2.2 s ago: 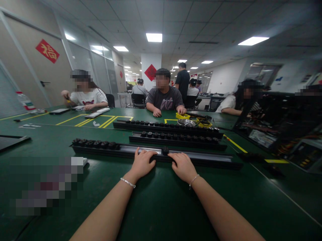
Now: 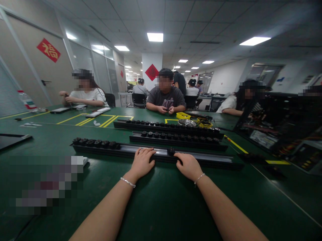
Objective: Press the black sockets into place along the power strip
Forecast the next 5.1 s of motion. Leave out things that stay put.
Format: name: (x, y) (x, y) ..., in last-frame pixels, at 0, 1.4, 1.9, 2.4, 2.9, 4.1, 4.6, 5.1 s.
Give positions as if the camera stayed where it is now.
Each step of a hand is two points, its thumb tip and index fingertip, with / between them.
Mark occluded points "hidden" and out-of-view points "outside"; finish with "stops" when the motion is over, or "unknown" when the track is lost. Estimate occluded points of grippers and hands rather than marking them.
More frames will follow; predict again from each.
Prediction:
black socket module: (171, 151) (174, 152) (174, 152) (175, 152) (175, 152) (176, 152) (177, 152) (178, 152)
right hand: (178, 160)/(174, 156) (180, 160)/(176, 157) (180, 160)/(176, 157) (181, 160)/(177, 157) (181, 159)/(177, 157) (179, 158)/(178, 158) (180, 158)/(179, 158) (181, 155)/(181, 154)

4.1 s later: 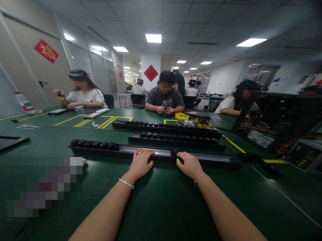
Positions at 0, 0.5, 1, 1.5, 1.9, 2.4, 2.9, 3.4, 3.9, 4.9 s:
black socket module: (175, 153) (175, 153) (177, 153) (179, 153) (180, 154) (181, 153) (182, 153) (182, 153) (184, 153) (187, 153)
right hand: (178, 159)/(177, 158) (179, 158)/(178, 159) (180, 155)/(180, 154) (177, 153)/(178, 150) (178, 153)/(179, 150) (179, 153)/(181, 151) (180, 153)/(183, 154) (181, 153)/(183, 155) (182, 153)/(184, 155) (183, 153)/(188, 151)

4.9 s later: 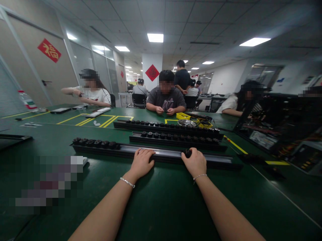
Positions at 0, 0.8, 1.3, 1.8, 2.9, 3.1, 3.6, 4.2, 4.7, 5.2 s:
black socket module: (188, 153) (189, 154) (189, 154) (189, 154) (192, 154) (192, 154) (195, 154) stops
right hand: (184, 153)/(189, 152) (186, 153)/(189, 153) (186, 153)/(189, 153) (187, 153)/(189, 153) (189, 153)/(191, 154) (189, 153)/(192, 154) (191, 153)/(194, 153) (191, 154)/(196, 153) stops

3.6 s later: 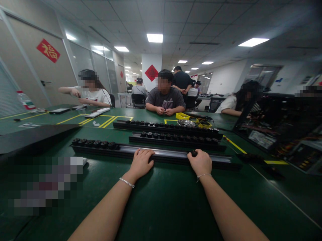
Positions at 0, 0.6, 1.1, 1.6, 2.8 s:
right hand: (191, 153)/(194, 153) (191, 154)/(195, 153) (192, 153)/(197, 153) (192, 153)/(197, 154) (196, 153)/(200, 153)

